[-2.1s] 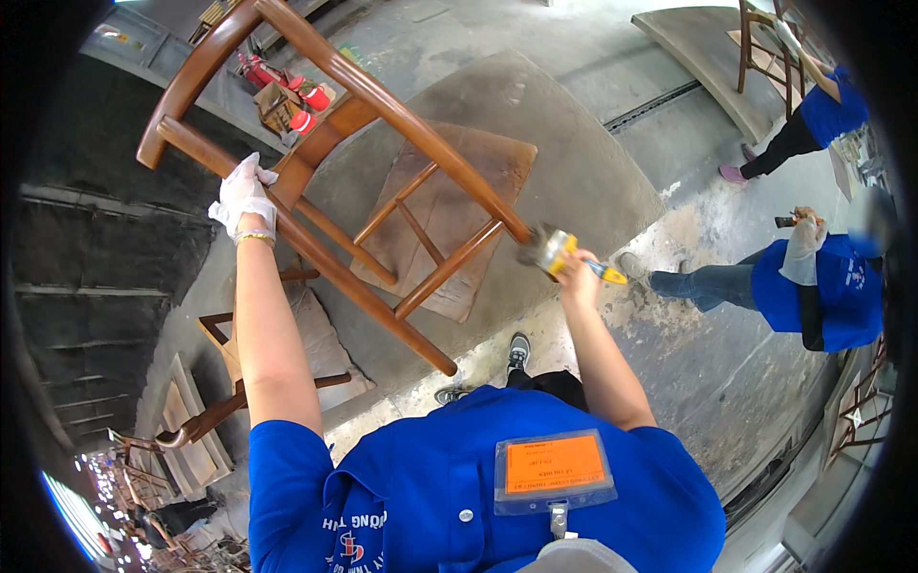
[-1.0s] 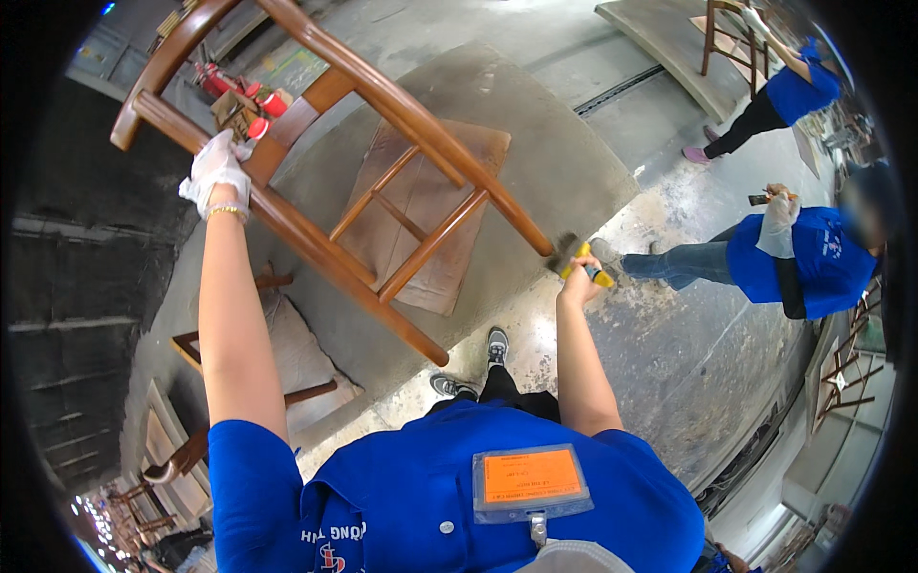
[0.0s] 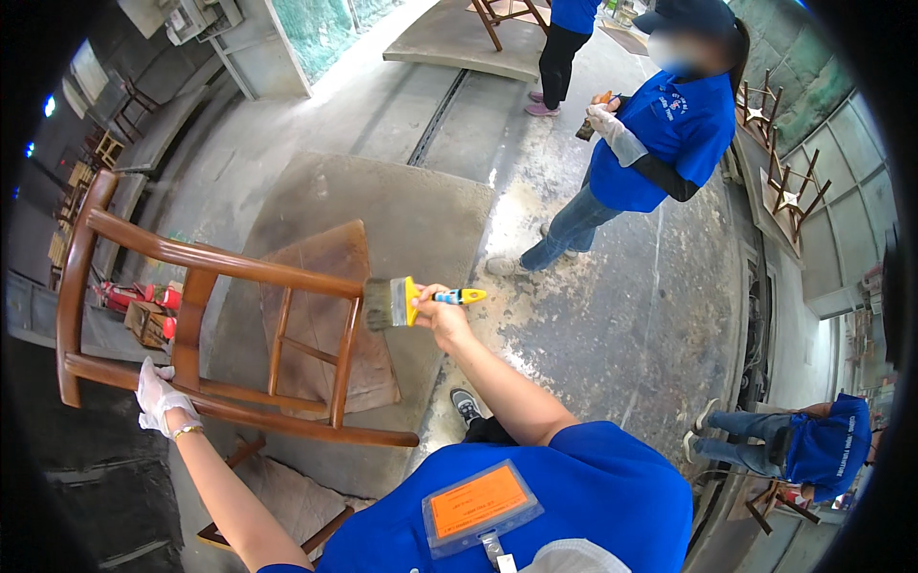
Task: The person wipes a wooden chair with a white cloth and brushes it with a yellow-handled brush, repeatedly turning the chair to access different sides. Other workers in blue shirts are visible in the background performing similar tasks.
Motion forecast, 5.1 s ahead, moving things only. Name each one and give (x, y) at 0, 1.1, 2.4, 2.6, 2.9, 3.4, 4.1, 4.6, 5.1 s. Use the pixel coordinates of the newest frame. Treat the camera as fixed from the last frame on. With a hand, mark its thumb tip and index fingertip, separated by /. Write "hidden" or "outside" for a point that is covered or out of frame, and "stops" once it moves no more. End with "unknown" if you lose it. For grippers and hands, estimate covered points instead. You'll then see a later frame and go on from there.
tall wooden chair frame: (201, 327) (225, 308) (270, 300) (271, 307) (276, 284) (272, 280) (287, 264) (289, 247) (272, 208)
yellow-handled brush: (410, 301) (549, 319) (601, 430) (599, 435) (604, 452) (593, 400) (542, 268) (345, 122) (440, 230)
left hand: (147, 360)/(161, 367) (116, 343)/(128, 349) (293, 221)/(276, 229) (318, 267)/(296, 271) (279, 341)/(255, 318) (260, 381)/(238, 381) (289, 384)/(286, 404) (286, 346)/(281, 368) (233, 309)/(224, 314)
right hand: (419, 304)/(428, 302) (547, 317)/(553, 312) (601, 429)/(606, 427) (600, 433)/(607, 430) (608, 446)/(609, 445) (598, 394)/(599, 393) (540, 267)/(542, 264) (361, 119)/(371, 112) (440, 224)/(442, 222)

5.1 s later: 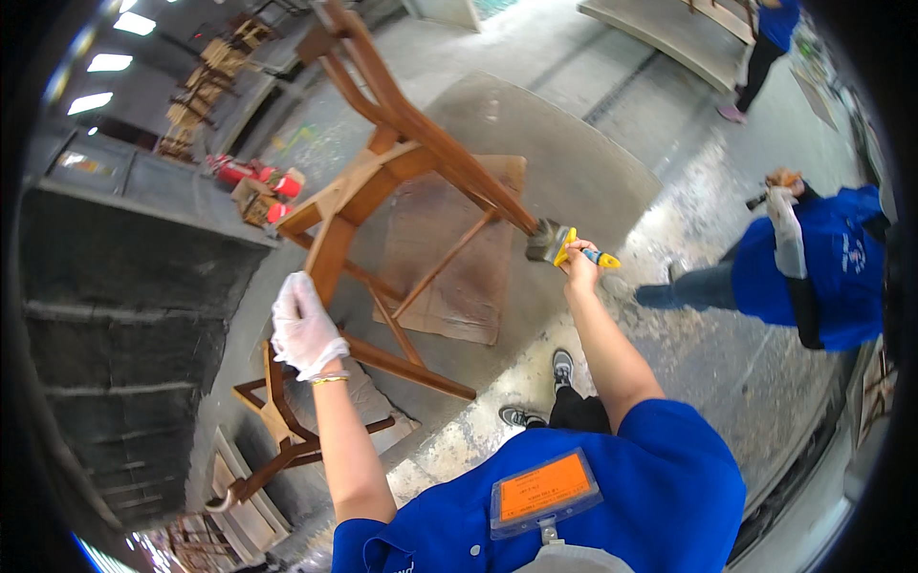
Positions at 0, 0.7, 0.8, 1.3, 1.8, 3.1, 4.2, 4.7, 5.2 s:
tall wooden chair frame: (376, 179) (397, 138) (388, 129) (367, 113) (347, 157) (381, 177) (405, 169) (414, 173) (446, 142)
yellow-handled brush: (565, 246) (586, 251) (554, 210) (505, 126) (527, 172) (517, 381) (524, 186) (466, 291) (508, 291)
left hand: (304, 282)/(295, 280) (276, 226)/(268, 238) (281, 235)/(274, 244) (326, 281)/(320, 280) (309, 251)/(305, 254) (307, 184)/(304, 192) (351, 236)/(340, 233) (349, 209)/(340, 208) (387, 248)/(356, 242)
right hand: (568, 240)/(572, 239) (579, 246)/(580, 243) (550, 214)/(549, 212) (521, 127)/(536, 127) (524, 190)/(527, 197) (522, 382)/(519, 380) (513, 207)/(508, 205) (471, 296)/(471, 287) (515, 299)/(517, 293)

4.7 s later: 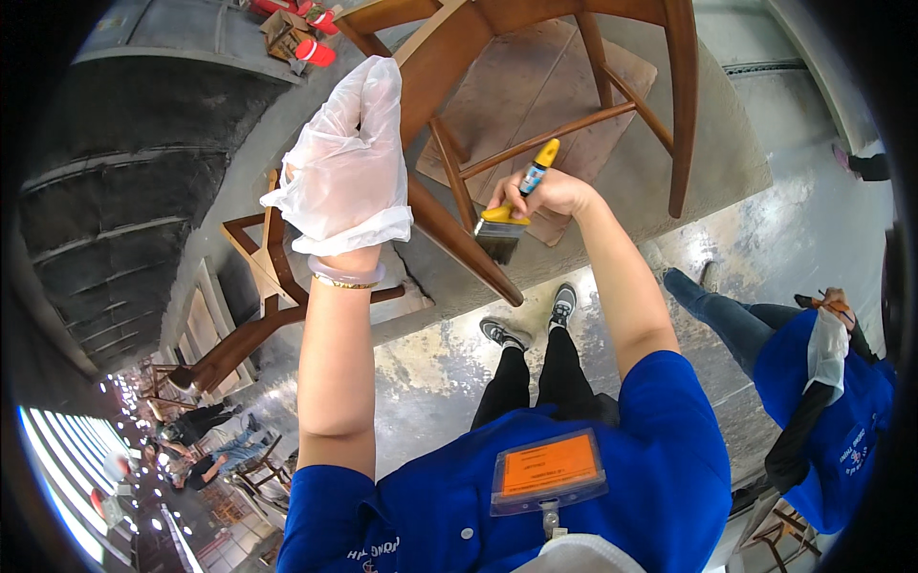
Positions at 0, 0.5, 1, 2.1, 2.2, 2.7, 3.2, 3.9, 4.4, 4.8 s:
tall wooden chair frame: (502, 50) (591, 34) (761, 86) (624, 56) (635, 63) stops
short wooden chair frame: (270, 279) (270, 279) (270, 279) (270, 279) (270, 279) (270, 279) (270, 279) (270, 279) (270, 279) (271, 307)
yellow-handled brush: (508, 212) (554, 226) (656, 370) (614, 457) (607, 457) (760, 316) hidden (626, 318) (571, 441) (567, 448)
left hand: (386, 78)/(371, 72) (429, 154)/(383, 128) (399, 129)/(387, 118) (469, 175)/(450, 166) (477, 213)/(460, 196) (435, 318)/(429, 298) (433, 331)/(424, 314) (414, 316)/(408, 303) (210, 392)/(192, 389) (194, 326)/(180, 307)
right hand: (513, 219)/(516, 210) (558, 238)/(564, 235) (653, 364)/(656, 363) (615, 456)/(619, 459) (610, 454)/(612, 458) (747, 334)/(753, 349) unknown

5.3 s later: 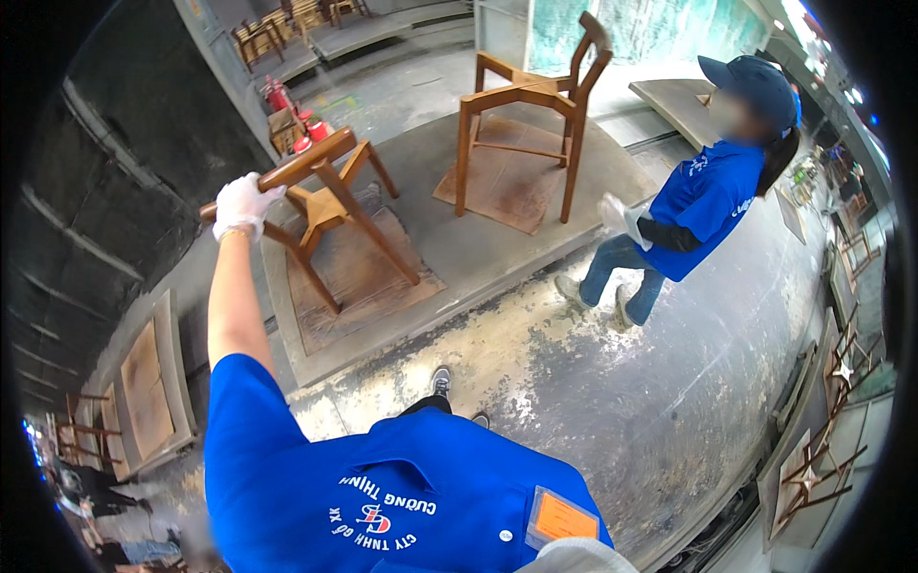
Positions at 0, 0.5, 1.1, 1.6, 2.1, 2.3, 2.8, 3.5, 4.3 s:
short wooden chair frame: (324, 209) (323, 202) (322, 193) (328, 185) (331, 165) (337, 161) (325, 165) (315, 178) (362, 167)
yellow-handled brush: (560, 428) (564, 412) (310, 202) (405, 133) (371, 152) (423, 120) (328, 177) (314, 203) (410, 221)
left hand: (283, 188)/(261, 187) (313, 183)/(286, 184) (297, 197)/(277, 192) (303, 192)/(279, 188) (304, 189)/(282, 181) (305, 186)/(284, 178) (280, 190)/(272, 185) (201, 252)/(217, 250) (341, 200)/(329, 194)
right hand: (543, 478)/(543, 484) (546, 407)/(551, 412) (331, 213)/(326, 216) (399, 152)/(400, 154) (399, 157)/(393, 161) (415, 140)/(412, 142) (341, 189)/(335, 189) (312, 213)/(307, 216) (405, 232)/(409, 233)

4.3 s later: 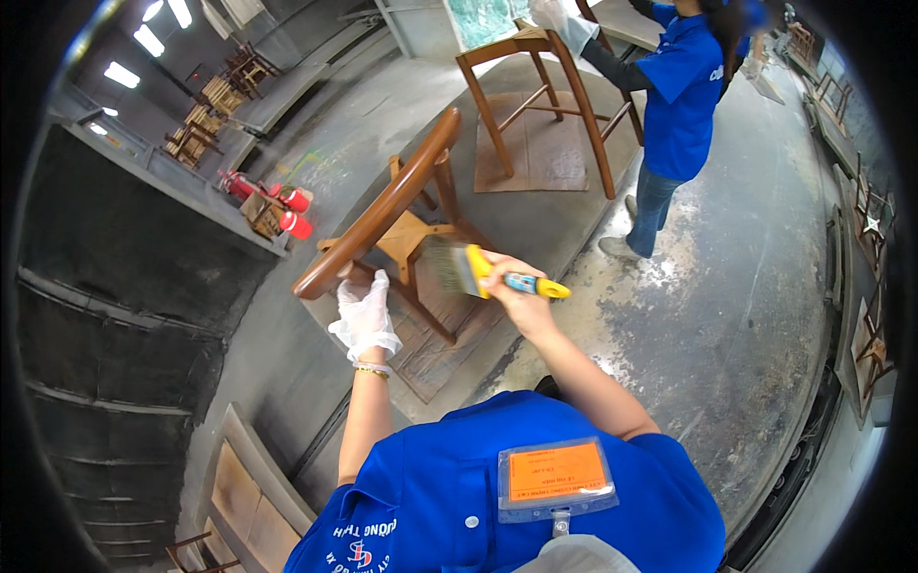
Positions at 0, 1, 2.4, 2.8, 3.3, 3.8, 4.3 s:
short wooden chair frame: (404, 236) (394, 188) (395, 200) (397, 193) (401, 188) (366, 186) (387, 191)
yellow-handled brush: (482, 272) (473, 211) (447, 193) (512, 218) (509, 213) (369, 168) (477, 312)
left hand: (380, 275)/(362, 273) (276, 241)/(275, 248) (249, 205)/(262, 219) (257, 205)/(269, 220) (268, 198)/(282, 213) (248, 176)/(276, 167) (293, 158)/(305, 173)
right hand: (482, 286)/(488, 285) (478, 208)/(488, 205) (451, 201)/(455, 198) (504, 221)/(506, 220) (501, 214)/(511, 209) (384, 184)/(391, 182) (491, 328)/(490, 327)

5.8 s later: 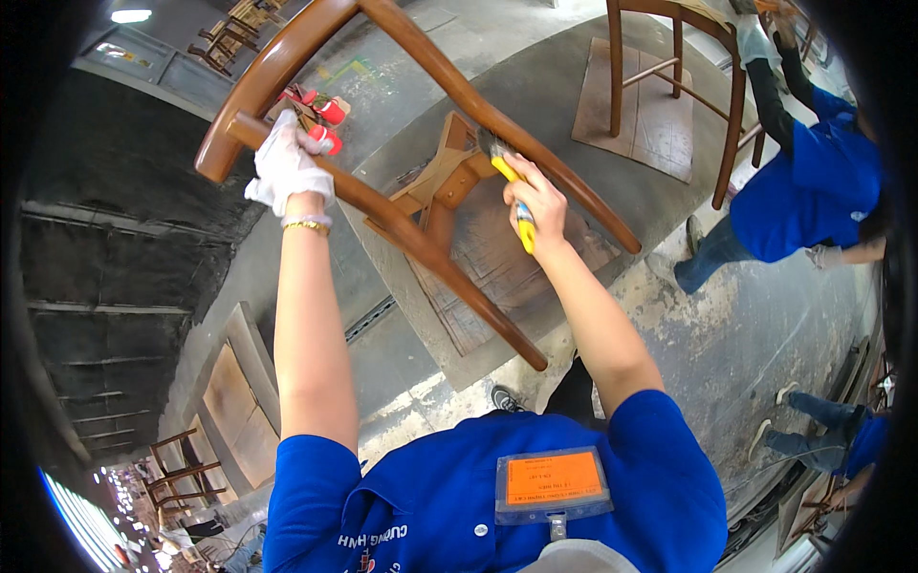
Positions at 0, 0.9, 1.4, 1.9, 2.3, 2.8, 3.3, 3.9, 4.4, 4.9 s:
short wooden chair frame: (438, 179) (433, 177) (438, 184) (444, 172) (434, 196) (496, 189) (495, 191) (506, 181) (522, 174) (536, 181)
yellow-handled brush: (511, 179) (474, 219) (633, 242) (706, 347) (713, 409) (695, 385) (690, 352) (678, 421) (676, 361) (672, 306)
left hand: (287, 116)/(306, 141) (268, 130)/(279, 142) (271, 135)/(284, 139) (277, 144)/(298, 174) (432, 125)/(425, 156) (552, 101)/(525, 90) (519, 296)/(478, 287) (516, 300)/(493, 268) (484, 293)/(480, 253) (476, 299)/(458, 245)
right hand: (507, 203)/(510, 199) (485, 241)/(496, 235) (633, 253)/(646, 251) (707, 343)/(712, 337) (709, 406)/(718, 400) (696, 373)/(697, 374) (687, 345)/(690, 350) (668, 420)/(671, 426) (672, 357)/(675, 360) (672, 299)/(675, 301)

